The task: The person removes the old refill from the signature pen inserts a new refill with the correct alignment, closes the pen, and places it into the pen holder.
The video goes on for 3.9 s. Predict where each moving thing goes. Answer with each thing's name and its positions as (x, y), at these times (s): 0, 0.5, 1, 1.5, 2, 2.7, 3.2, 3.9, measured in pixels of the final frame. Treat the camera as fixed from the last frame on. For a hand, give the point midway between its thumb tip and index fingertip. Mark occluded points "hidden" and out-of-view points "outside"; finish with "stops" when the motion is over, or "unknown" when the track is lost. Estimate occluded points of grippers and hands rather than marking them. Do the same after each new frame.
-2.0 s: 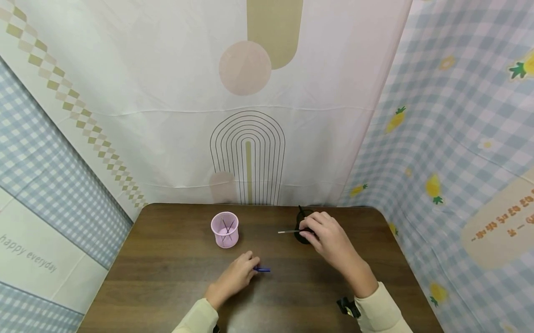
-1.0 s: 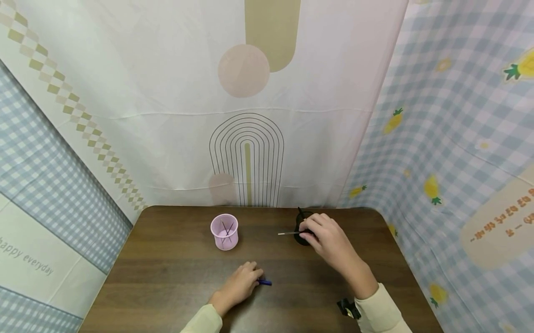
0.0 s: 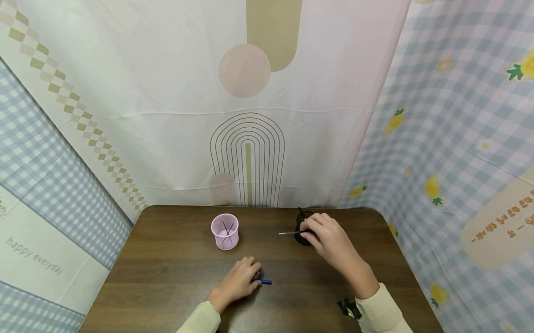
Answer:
left hand: (262, 277) (260, 259) (266, 246) (274, 235) (283, 231) (289, 230) stops

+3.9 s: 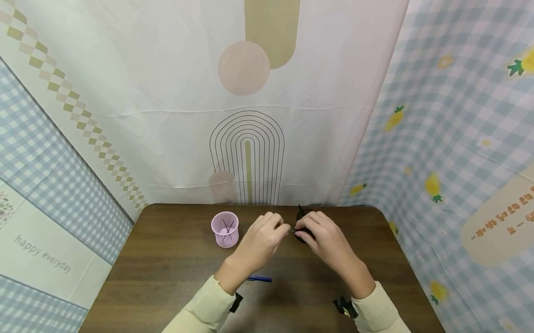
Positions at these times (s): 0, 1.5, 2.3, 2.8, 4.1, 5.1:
thin pen refill: (291, 229) (285, 231) (278, 231) (276, 231) (271, 230) (272, 237)
left hand: (289, 230) (282, 230) (275, 230) (272, 230) (266, 231) (269, 236)

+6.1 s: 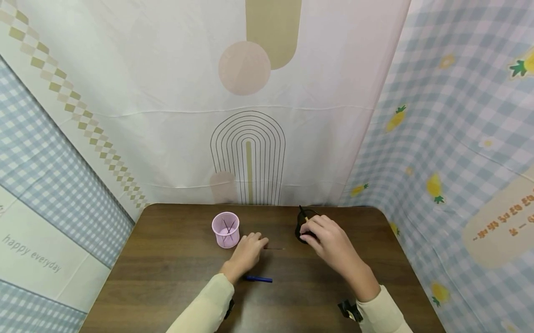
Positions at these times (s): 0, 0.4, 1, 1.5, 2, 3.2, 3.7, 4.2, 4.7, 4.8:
left hand: (263, 246) (264, 249) (264, 252) (265, 253) (265, 253) (264, 247) (262, 243) (257, 235) (242, 225) (239, 223)

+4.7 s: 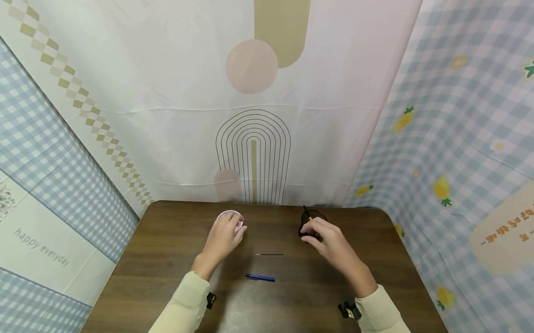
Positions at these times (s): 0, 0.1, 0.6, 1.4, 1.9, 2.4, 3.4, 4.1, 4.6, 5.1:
left hand: (246, 224) (243, 222) (238, 217) (238, 219) (237, 223) (237, 223) stops

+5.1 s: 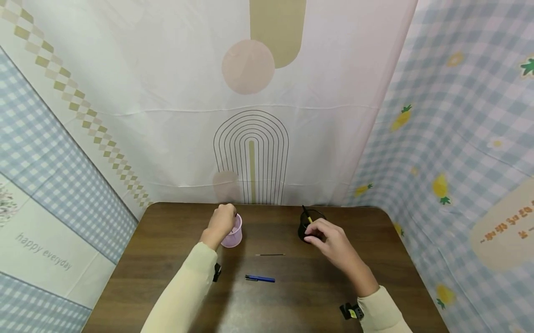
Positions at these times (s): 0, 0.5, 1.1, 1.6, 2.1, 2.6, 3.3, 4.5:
thin pen refill: (235, 216) (236, 213) (242, 211) (250, 211) (262, 217) (271, 225) (284, 230) (294, 232)
left hand: (235, 220) (239, 216) (247, 209) (254, 211) (265, 219) (274, 226) (285, 230) (291, 231)

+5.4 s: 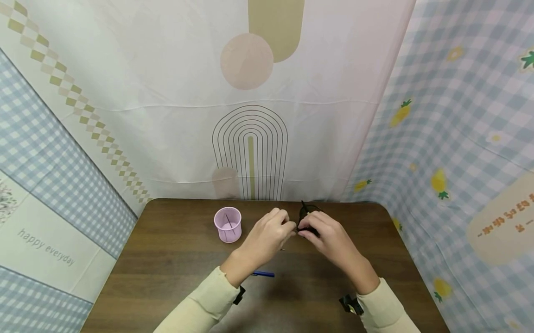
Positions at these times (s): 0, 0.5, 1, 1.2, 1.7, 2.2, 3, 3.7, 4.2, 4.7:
left hand: (296, 230) (289, 227) (280, 228) (280, 228) (282, 227) (283, 227) (289, 229) (292, 226) (285, 224) (278, 227)

